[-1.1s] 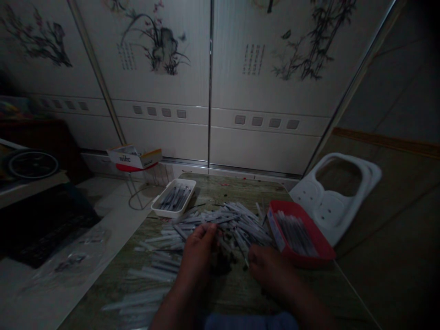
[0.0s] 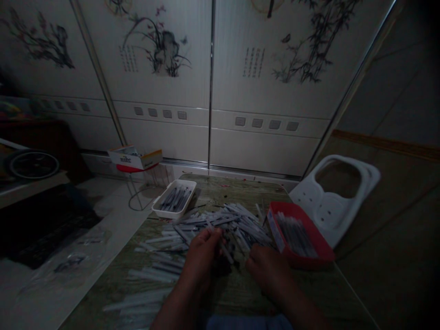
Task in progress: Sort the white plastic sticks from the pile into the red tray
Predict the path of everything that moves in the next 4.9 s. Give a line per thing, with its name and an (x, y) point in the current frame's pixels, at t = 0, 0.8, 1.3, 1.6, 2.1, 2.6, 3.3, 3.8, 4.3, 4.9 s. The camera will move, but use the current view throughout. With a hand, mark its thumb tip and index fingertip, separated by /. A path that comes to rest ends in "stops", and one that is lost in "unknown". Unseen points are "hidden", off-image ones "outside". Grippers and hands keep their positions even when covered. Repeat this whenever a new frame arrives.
translucent white plastic stick: (221, 244) (222, 245) (218, 241) (218, 240) (224, 251) (224, 244) (208, 234) (215, 231) (244, 239) (243, 236)
left hand: (223, 228)/(222, 237) (224, 229)/(224, 235) (221, 228)/(221, 233) (220, 227)/(220, 232) (228, 235)/(225, 244) (215, 225)/(215, 227) (198, 223)/(200, 221) (212, 226)/(211, 227) (232, 235)/(233, 234) (225, 232)/(228, 229)
right hand: (252, 259)/(253, 264) (247, 260)/(247, 261) (246, 261)/(245, 262) (242, 260)/(242, 259) (240, 262)/(239, 265) (245, 246)/(247, 259) (256, 256)/(264, 267) (257, 247)/(263, 256) (264, 240)/(260, 238) (263, 250)/(264, 256)

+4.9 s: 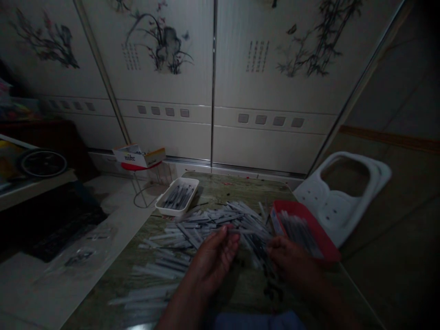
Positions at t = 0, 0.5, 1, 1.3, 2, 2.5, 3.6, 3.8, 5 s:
translucent white plastic stick: (246, 235) (237, 231) (242, 233) (248, 237) (248, 237) (249, 237) (251, 241) stops
left hand: (228, 230)/(231, 228) (225, 229)/(228, 226) (227, 230)/(230, 228) (231, 232)/(233, 230) (232, 233)/(234, 231) (232, 233)/(234, 231) (239, 235)/(238, 233) stops
right hand: (266, 249)/(267, 255) (277, 296)/(270, 294) (260, 254)/(262, 255) (267, 242)/(270, 243) (263, 240)/(265, 241) (262, 240)/(264, 240) (266, 238)/(266, 259) (268, 237)/(263, 253) (266, 240)/(265, 259)

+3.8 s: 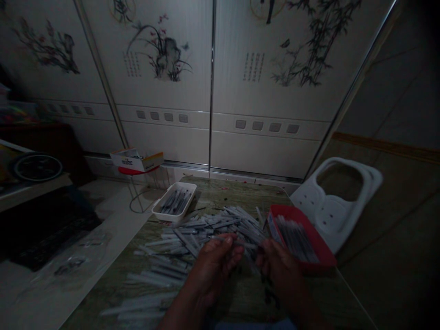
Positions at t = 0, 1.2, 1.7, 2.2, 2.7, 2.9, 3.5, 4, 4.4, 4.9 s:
translucent white plastic stick: (247, 245) (247, 247) (246, 247) (247, 246) (246, 245) (247, 245) (243, 247) (278, 237) (296, 236) hidden
right hand: (264, 242)/(259, 258) (262, 245)/(262, 265) stops

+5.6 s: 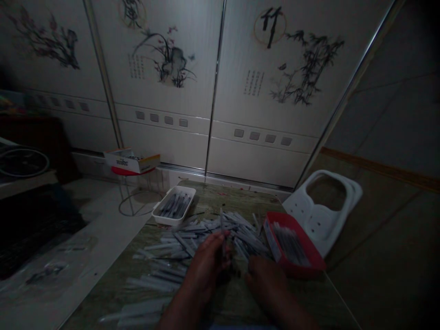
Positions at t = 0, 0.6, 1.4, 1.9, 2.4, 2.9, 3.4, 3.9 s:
translucent white plastic stick: (223, 234) (236, 239) (248, 245) (248, 246) (248, 245) (246, 246) (246, 239) (289, 229)
left hand: (224, 237)/(227, 234) (227, 244)/(233, 239) (234, 252)/(240, 251) (240, 249)/(240, 252) (238, 250)/(238, 252) (237, 250)/(237, 252) (242, 245)/(242, 246) (232, 237)/(234, 238)
right hand: (253, 274)/(252, 273) (256, 248)/(257, 251) (263, 231)/(265, 236) unknown

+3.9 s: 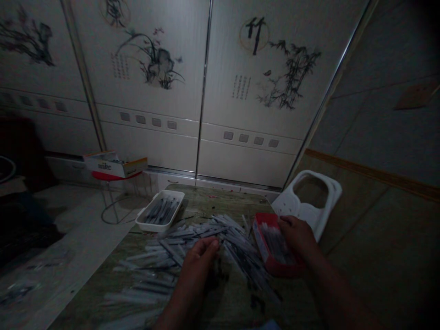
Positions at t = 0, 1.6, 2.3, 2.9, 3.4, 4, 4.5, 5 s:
left hand: (218, 241)/(220, 243) (206, 237)/(205, 241) (203, 237)/(203, 240) (221, 266)/(234, 251) (218, 243)/(215, 236) (202, 239)/(202, 235) (199, 239)/(200, 235) (208, 240)/(208, 239)
right hand: (280, 220)/(277, 220) (277, 303)/(274, 302) (247, 269)/(249, 274) (236, 264)/(239, 273) (254, 287)/(257, 287) (256, 283)/(256, 288) (250, 290)/(252, 294) (248, 280)/(250, 285)

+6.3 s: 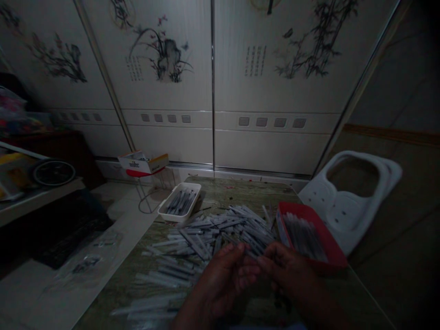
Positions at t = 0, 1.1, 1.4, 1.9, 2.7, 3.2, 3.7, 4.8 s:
translucent white plastic stick: (253, 256) (245, 247) (248, 251) (250, 253) (250, 251) (250, 248) (251, 246) (253, 244)
left hand: (245, 246)/(245, 250) (237, 240)/(238, 242) (240, 240)/(241, 244) (242, 241)/(243, 245) (242, 242)/(243, 247) (244, 242)/(243, 246) (245, 243)/(245, 245) (245, 245)/(247, 243)
right hand: (259, 256)/(266, 266) (280, 298)/(276, 301) (266, 264)/(266, 266) (262, 261)/(261, 263) (259, 258)/(259, 258) (259, 253)/(258, 258) (263, 253)/(262, 266) (266, 245)/(262, 264)

